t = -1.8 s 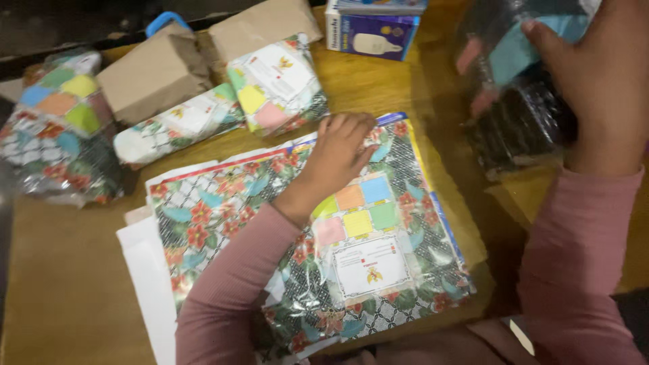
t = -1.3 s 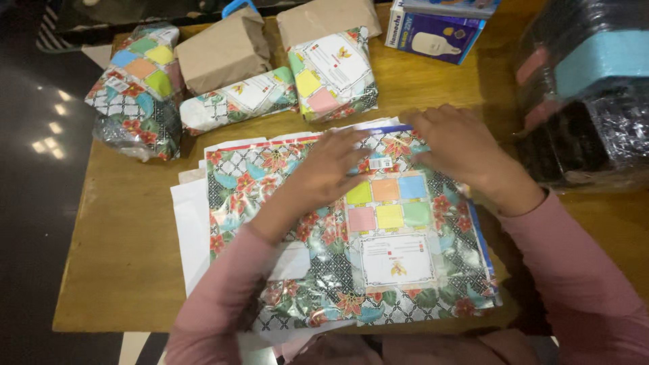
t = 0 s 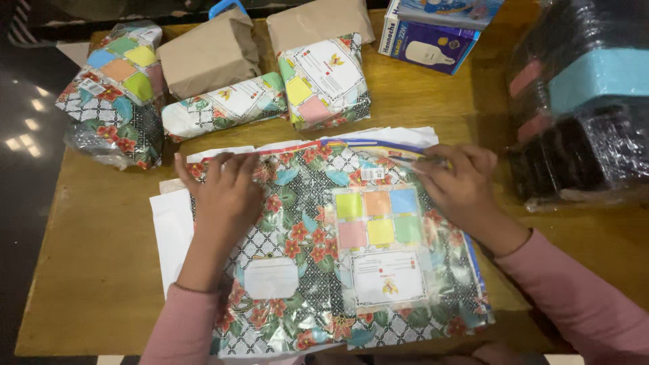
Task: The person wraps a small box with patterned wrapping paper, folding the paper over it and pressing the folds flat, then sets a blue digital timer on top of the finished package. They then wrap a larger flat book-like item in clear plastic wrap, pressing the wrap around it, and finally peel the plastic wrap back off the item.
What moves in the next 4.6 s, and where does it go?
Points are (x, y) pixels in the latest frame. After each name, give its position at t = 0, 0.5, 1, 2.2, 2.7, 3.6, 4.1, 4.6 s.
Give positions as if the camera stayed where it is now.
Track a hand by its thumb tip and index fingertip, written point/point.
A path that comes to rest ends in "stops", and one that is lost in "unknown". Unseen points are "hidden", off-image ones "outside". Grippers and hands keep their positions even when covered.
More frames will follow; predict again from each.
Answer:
blue digital timer: (227, 10) (227, 10) outside (321, 58) (314, 61) stops
left hand: (257, 182)/(255, 161) (298, 162)/(291, 144) outside (306, 50)/(307, 27) (305, 56)/(302, 31) (366, 172)/(372, 148) (337, 156)/(336, 148) (333, 161)/(331, 153)
right hand: (421, 175)/(418, 167) (421, 177)/(412, 170) (421, 177)/(410, 166) (415, 174)/(410, 161) (411, 175)/(410, 161) (419, 166)/(410, 151) (422, 159)/(414, 150) (420, 164)/(412, 154)

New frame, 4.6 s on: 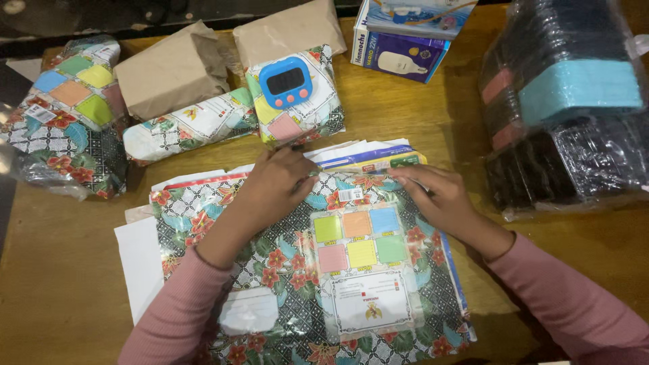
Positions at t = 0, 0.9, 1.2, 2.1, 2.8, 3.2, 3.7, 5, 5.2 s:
left hand: (314, 182)/(312, 173) (299, 186)/(313, 170) (295, 187)/(311, 174) (283, 192)/(280, 171) (283, 192)/(279, 183) (283, 190)/(283, 180) (283, 191)/(283, 182) (288, 173)/(290, 159) (286, 172)/(291, 159)
right hand: (401, 180)/(392, 170) (400, 183)/(390, 174) (401, 182)/(391, 173) (391, 200)/(386, 190) (387, 204)/(384, 192) (387, 201)/(385, 189) (387, 200)/(384, 188) (395, 183)/(391, 173) (398, 176)/(392, 169)

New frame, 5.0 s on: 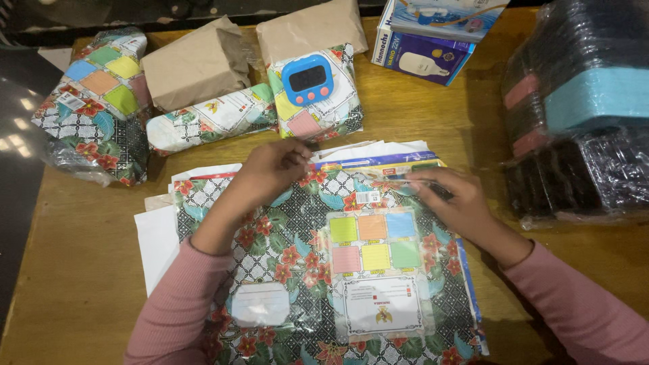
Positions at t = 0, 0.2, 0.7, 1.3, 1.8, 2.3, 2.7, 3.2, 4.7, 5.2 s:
left hand: (305, 172)/(308, 157) (303, 170)/(309, 157) (305, 176)/(309, 169) (303, 175)/(307, 170) (300, 177)/(306, 170) (296, 180)/(304, 175) (293, 182)/(301, 177) (282, 155)/(290, 149) (288, 88)/(290, 58) (316, 159)/(319, 131)
right hand: (413, 187)/(409, 176) (417, 180)/(411, 172) (417, 174)/(410, 168) stops

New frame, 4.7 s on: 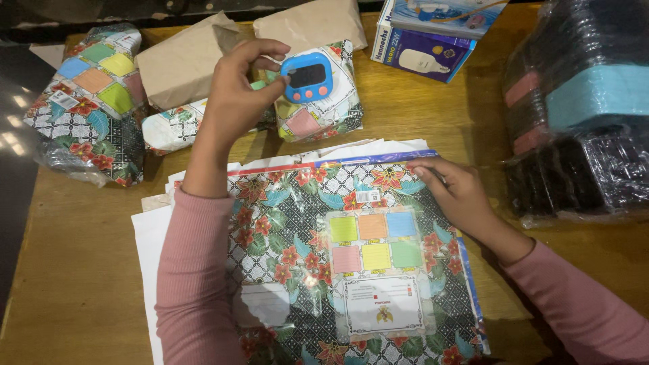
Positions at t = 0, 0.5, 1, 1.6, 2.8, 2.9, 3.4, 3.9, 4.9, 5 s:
floral patterned wrapping paper sheet: (324, 270) (327, 264) (324, 256) (327, 254) (332, 245) (332, 246) (332, 253) (328, 255) (327, 261) (327, 261)
left hand: (285, 83)/(287, 53) (314, 156)/(317, 128) (225, 183)/(213, 170) (184, 184)/(174, 165) (187, 248)/(192, 193) (187, 248)/(193, 195) (187, 246)/(183, 209) (188, 245)/(184, 211) (191, 239)/(187, 210) (191, 239)/(185, 210)
right hand: (417, 172)/(410, 164) (419, 168)/(413, 162) (422, 163)/(415, 158) (435, 157)/(431, 153) (444, 149)/(441, 145) (445, 149)/(441, 146) (448, 152)/(447, 147) (446, 155)/(446, 154) (470, 186)/(468, 182) (476, 190)/(474, 186)

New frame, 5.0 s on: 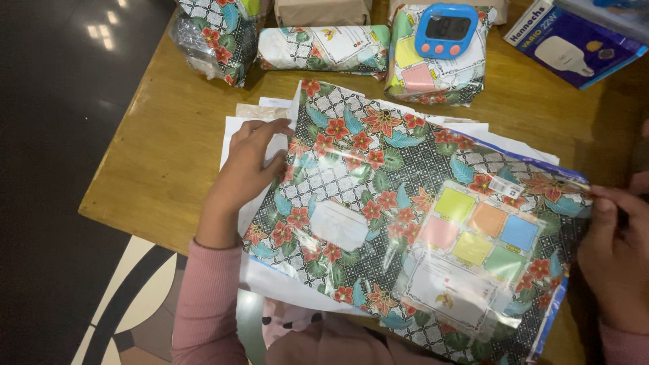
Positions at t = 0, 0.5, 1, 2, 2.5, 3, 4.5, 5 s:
left hand: (284, 156)/(289, 126) (284, 154)/(297, 136) (291, 144)/(294, 130) (287, 159)/(289, 140) (285, 161)/(291, 153) (280, 154)/(281, 146) (288, 153)/(287, 146) (286, 151)/(287, 145)
right hand: (602, 209)/(600, 204) (602, 205)/(598, 201) (611, 206)/(608, 200) (619, 194)/(615, 195) (611, 188)/(609, 186) (594, 183)/(592, 175) (309, 189)/(300, 144) (311, 187)/(300, 143)

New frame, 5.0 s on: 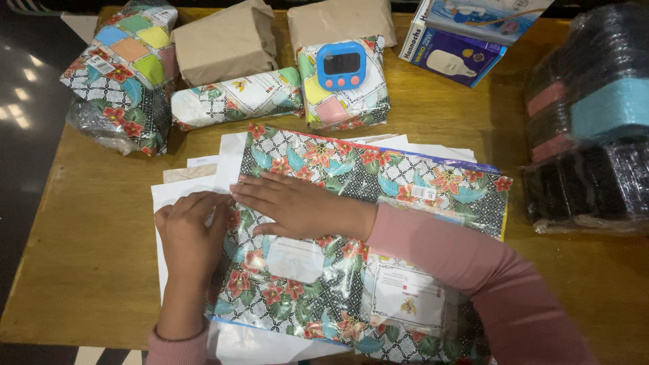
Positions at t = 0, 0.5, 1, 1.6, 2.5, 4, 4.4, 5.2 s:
left hand: (224, 204)/(225, 198) (227, 206)/(225, 202) (230, 210)/(227, 202) (221, 213)/(218, 205) outside (341, 52)/(339, 38) stops
right hand: (257, 234)/(236, 194) (256, 233)/(236, 192) (256, 233)/(236, 193) (255, 232)/(236, 192) outside (349, 68)/(359, 29) (348, 68)/(348, 42) (348, 68)/(347, 42)

